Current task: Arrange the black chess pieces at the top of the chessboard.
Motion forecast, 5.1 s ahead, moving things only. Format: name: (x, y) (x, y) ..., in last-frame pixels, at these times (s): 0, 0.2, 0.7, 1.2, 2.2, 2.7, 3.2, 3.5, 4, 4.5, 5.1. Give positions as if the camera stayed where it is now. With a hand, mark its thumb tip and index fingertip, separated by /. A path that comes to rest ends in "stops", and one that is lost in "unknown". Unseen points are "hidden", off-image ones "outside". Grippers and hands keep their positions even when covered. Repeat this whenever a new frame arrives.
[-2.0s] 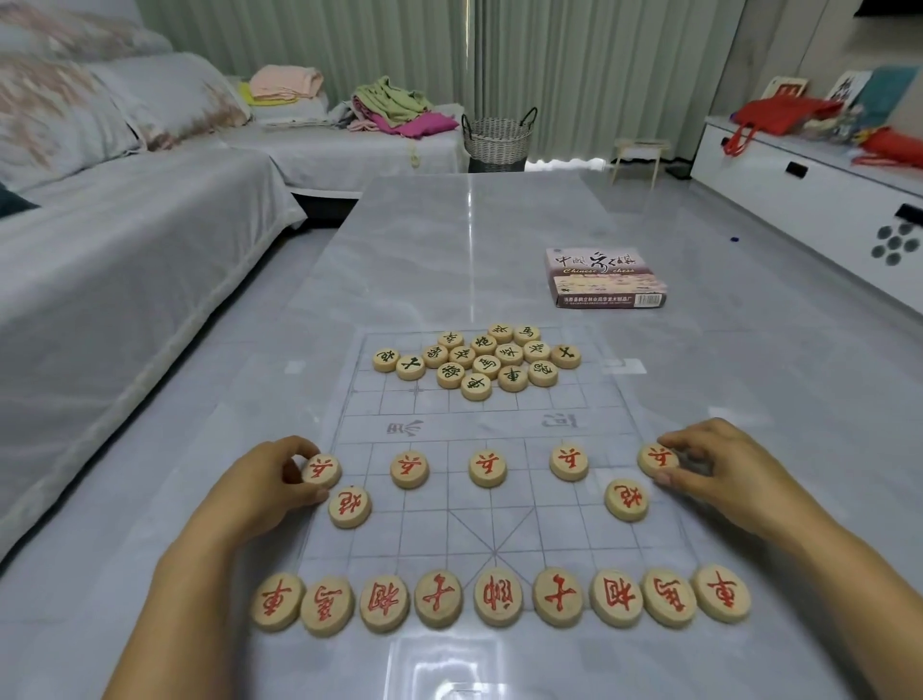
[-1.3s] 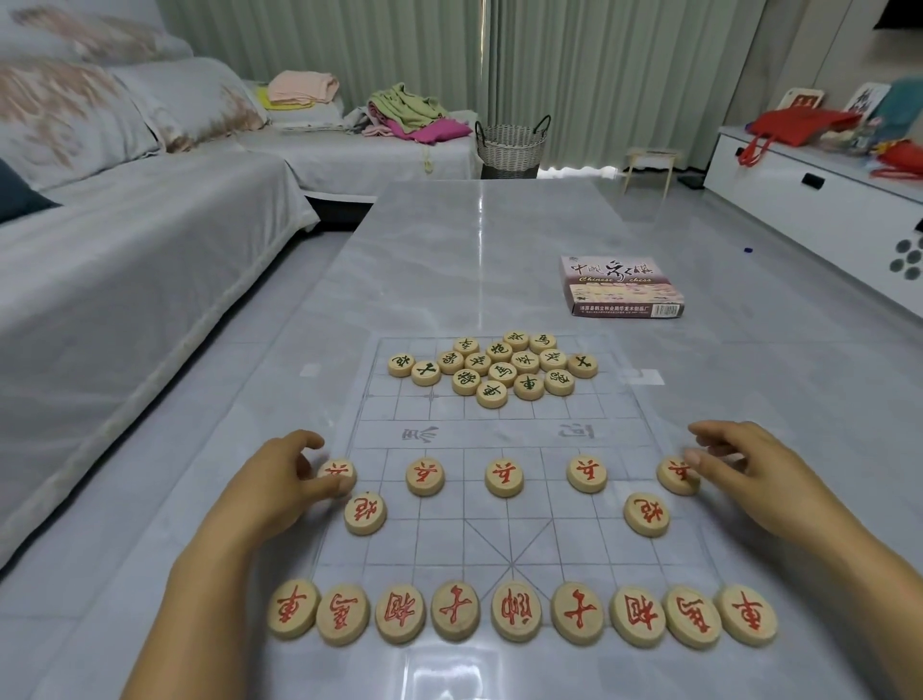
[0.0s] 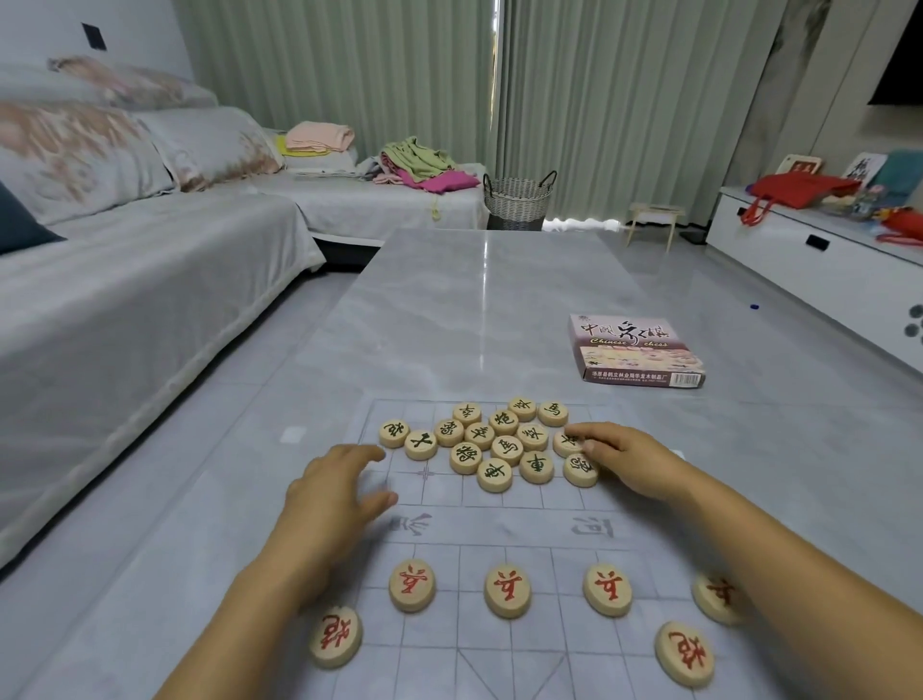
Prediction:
black general chess piece: (480, 434) (480, 434) (480, 434) (480, 434) (497, 400) stops
black advisor chess piece: (421, 445) (421, 445) (421, 445) (421, 445) (421, 445) (421, 445) (421, 445) (421, 445) (421, 445) (385, 469) (408, 406)
black advisor chess piece: (612, 456) (612, 456) (612, 456) (612, 456) (612, 456) (612, 456) (612, 456) (621, 464) (620, 455) (621, 442) (533, 400)
black elephant chess piece: (466, 456) (466, 456) (466, 456) (468, 469) (442, 469) (427, 469) stops
black soldier chess piece: (450, 432) (450, 432) (452, 432) (455, 438) (461, 452) stops
left hand: (397, 480)/(390, 442) (419, 440)/(425, 421) (453, 430)/(459, 412) (471, 483)/(480, 442) (507, 405)/(490, 381) (496, 404)/(482, 376) (410, 426)/(422, 407) (368, 445)/(385, 416) (370, 453)/(386, 434) (389, 492)/(418, 461) (419, 426)/(432, 395)
right hand: (584, 443)/(564, 429) (598, 445)/(575, 427) (602, 447)/(579, 429) (586, 451)/(572, 435) (576, 416)/(566, 408) (571, 423)/(564, 411) (603, 436)/(597, 430) (606, 478)/(603, 452) (607, 468)/(602, 448) (607, 452)/(609, 435) (524, 419)/(534, 393)

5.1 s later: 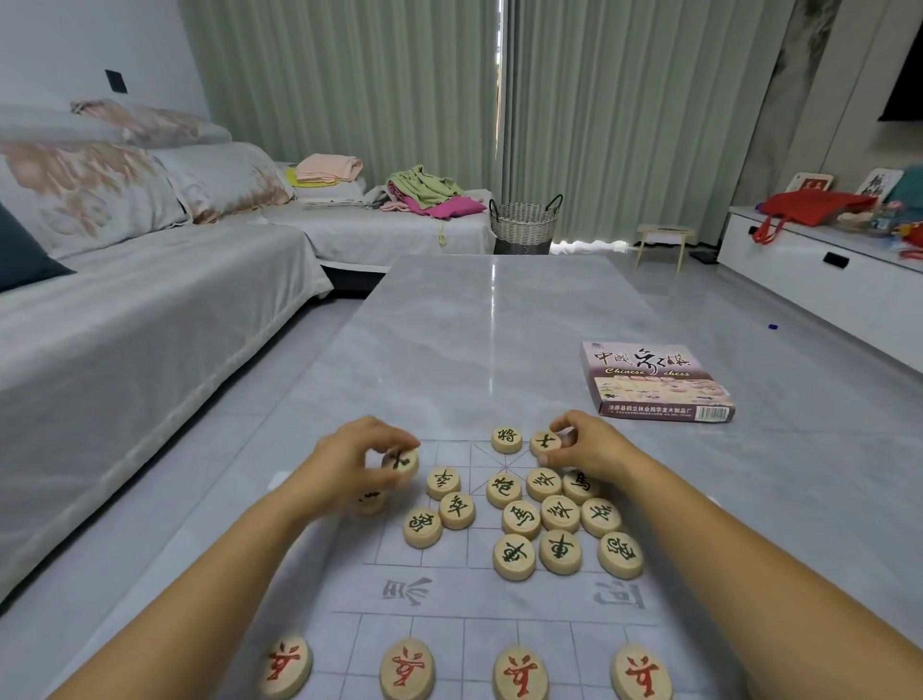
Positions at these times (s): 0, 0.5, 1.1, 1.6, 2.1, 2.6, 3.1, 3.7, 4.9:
black advisor chess piece: (401, 462) (463, 439) (470, 436) stops
black elephant chess piece: (620, 554) (620, 554) (620, 554) (620, 554) (620, 554) (620, 554) (620, 554) (630, 567) (637, 478)
black cannon chess piece: (371, 499) hidden hidden hidden hidden (399, 516) stops
left hand: (419, 474)/(434, 438) (464, 456)/(450, 428) (474, 445)/(464, 424) (473, 444)/(468, 418) (423, 458)/(432, 446) (392, 490)/(411, 478) (379, 503)/(391, 491) (384, 501)/(394, 490) (426, 544)/(424, 510)
right hand: (536, 461)/(547, 431) (534, 453)/(540, 427) (535, 453)/(541, 427) (535, 452)/(542, 425) (588, 440)/(581, 428) (613, 489)/(604, 478) (567, 527)/(579, 513) (597, 570)/(638, 548) (614, 482)/(640, 463)

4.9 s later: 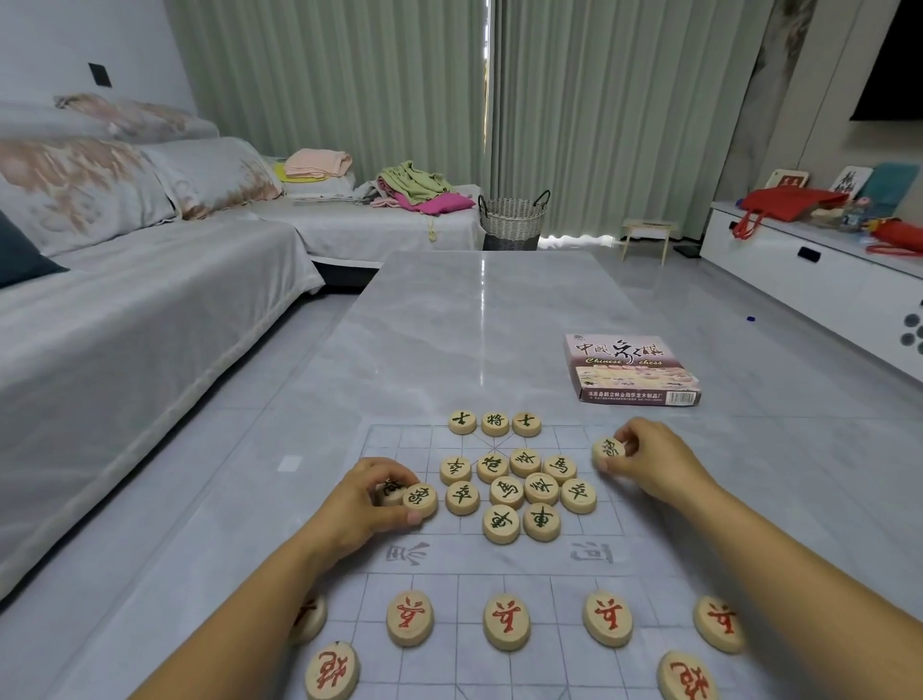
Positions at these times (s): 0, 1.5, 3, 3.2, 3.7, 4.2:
black elephant chess piece: (420, 499) (432, 420) stops
black elephant chess piece: (609, 453) (558, 421) stops
black horse chess piece: (560, 468) (560, 468) (560, 468) (560, 468) (560, 466) (604, 457)
left hand: (423, 514)/(420, 485) (441, 421)/(424, 405) (388, 477)/(393, 466) (413, 503)/(404, 473) (403, 511)/(396, 471) (407, 508)/(395, 476)
right hand: (590, 458)/(613, 441) (551, 428)/(558, 405) (579, 413)/(580, 400) (587, 438)/(583, 429) (551, 472)/(559, 455) (591, 462)/(601, 454)

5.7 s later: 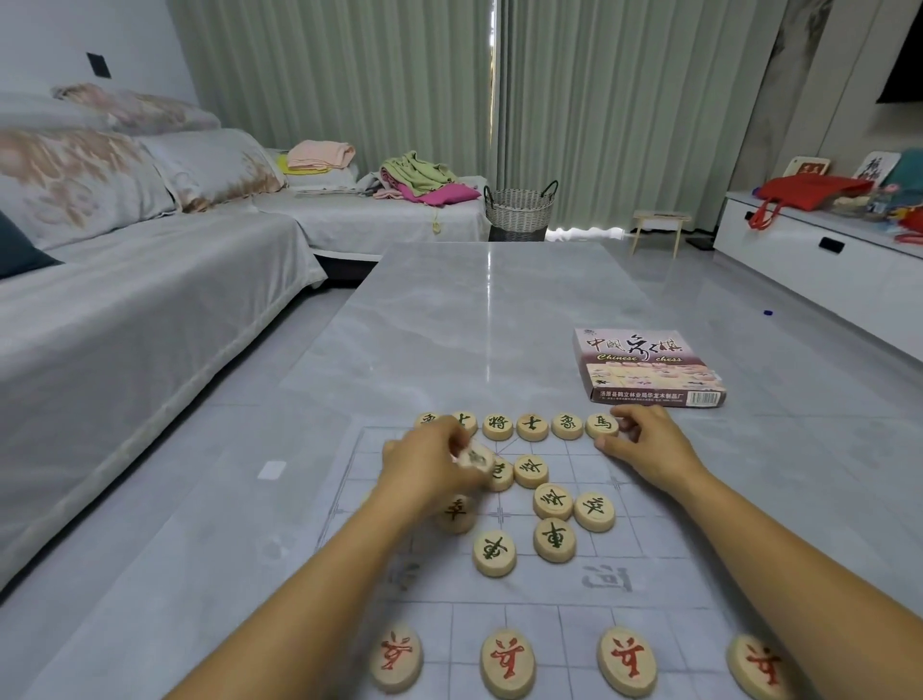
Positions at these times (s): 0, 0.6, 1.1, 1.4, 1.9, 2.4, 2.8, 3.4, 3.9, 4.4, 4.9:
black horse chess piece: (477, 460) (393, 426) stops
black chariot chess piece: (495, 553) (495, 553) (495, 553) (495, 553) (495, 553) (495, 553) (495, 553) (495, 553) (495, 553) (495, 553) (411, 468)
black chariot chess piece: (555, 538) (555, 538) (555, 538) (555, 538) (555, 538) (555, 538) (555, 538) (555, 538) (556, 541) (650, 487) (644, 439)
left hand: (475, 460)/(462, 436) (401, 433)/(386, 401) (399, 432)/(388, 412) (399, 431)/(388, 409) (399, 432)/(384, 402) (412, 500)/(416, 473) (417, 522)/(409, 488) (418, 523)/(410, 489) (412, 523)/(405, 488) (503, 577)/(496, 496) (424, 476)/(431, 437)
right hand: (594, 434)/(607, 405) (592, 431)/(605, 405) (591, 428)/(602, 407) (591, 429)/(602, 407) (591, 428)/(603, 405) (624, 413)/(625, 399) (578, 448)/(559, 439) (585, 534)/(573, 490) (555, 545)/(537, 506) (634, 503)/(639, 464) (623, 437)/(649, 423)

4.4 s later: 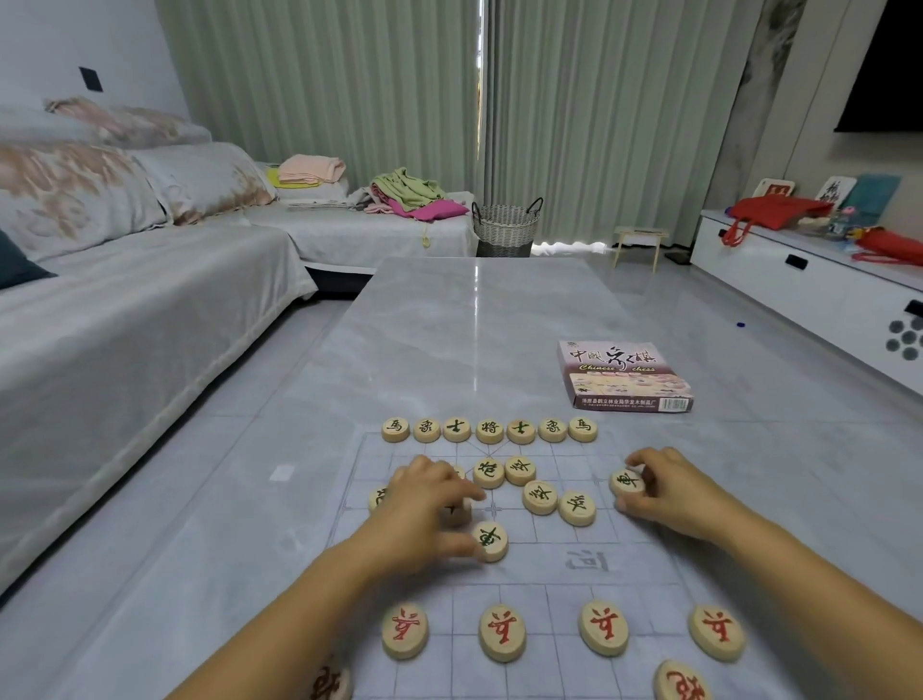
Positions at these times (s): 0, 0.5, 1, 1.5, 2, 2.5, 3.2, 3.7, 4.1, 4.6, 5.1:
black chariot chess piece: (489, 541) (416, 467) (375, 461) (361, 443) (360, 430) stops
black chariot chess piece: (627, 483) (622, 441) (618, 435) stops
black cannon chess piece: (489, 472) (489, 472) (489, 472) (489, 472) (489, 472) (489, 472) (489, 472) (489, 472) (489, 473) (560, 439) (608, 479)
black soldier chess piece: (451, 479) (451, 479) (451, 479) (451, 479) (451, 479) (451, 479) (451, 479) (451, 479) (452, 479) (457, 510) (457, 510)
left hand: (499, 560)/(491, 492) (428, 474)/(432, 439) (388, 474)/(363, 445) (375, 452)/(348, 421) (370, 430)/(356, 415) (372, 425)/(349, 418) (366, 428)/(346, 416) (359, 426)/(330, 412) (465, 480)/(454, 436) (378, 474)/(386, 456) (362, 495)/(369, 483)
right hand: (613, 497)/(618, 463) (604, 440)/(627, 428) (610, 436)/(617, 423) (607, 436)/(617, 426) (611, 437)/(618, 422) (609, 434)/(617, 422) (609, 431)/(620, 415) (628, 423)/(634, 412) (481, 476)/(476, 435) (553, 447)/(555, 421) (601, 489)/(606, 453)

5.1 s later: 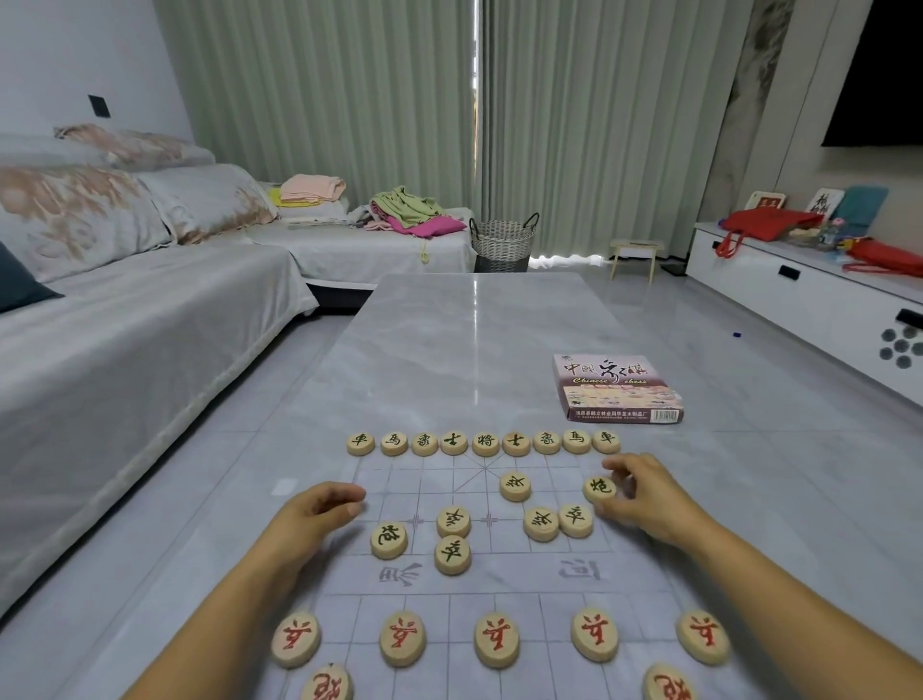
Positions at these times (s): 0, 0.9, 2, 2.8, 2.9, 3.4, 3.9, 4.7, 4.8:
black cannon chess piece: (389, 540) (384, 530) (376, 486) stops
black soldier chess piece: (453, 554) (453, 554) (453, 554) (453, 554) (443, 553) (319, 529) (316, 522) stops
black soldier chess piece: (453, 522) (453, 522) (453, 522) (453, 522) (453, 522) (434, 523) (418, 516) stops
left hand: (361, 508)/(368, 497) (402, 546)/(396, 510) (381, 486)/(368, 462) (474, 541)/(431, 527) (472, 553)/(437, 528) (348, 536)/(335, 512) (347, 523)/(338, 499) (346, 525)/(329, 490) (346, 525)/(329, 491)
right hand: (593, 499)/(597, 464) (588, 504)/(590, 476) (585, 498)/(587, 472) (512, 486)/(503, 464) (473, 508)/(453, 476) (416, 531)/(441, 501) (401, 526)/(419, 491) (503, 474)/(497, 453) (506, 480)/(504, 468)

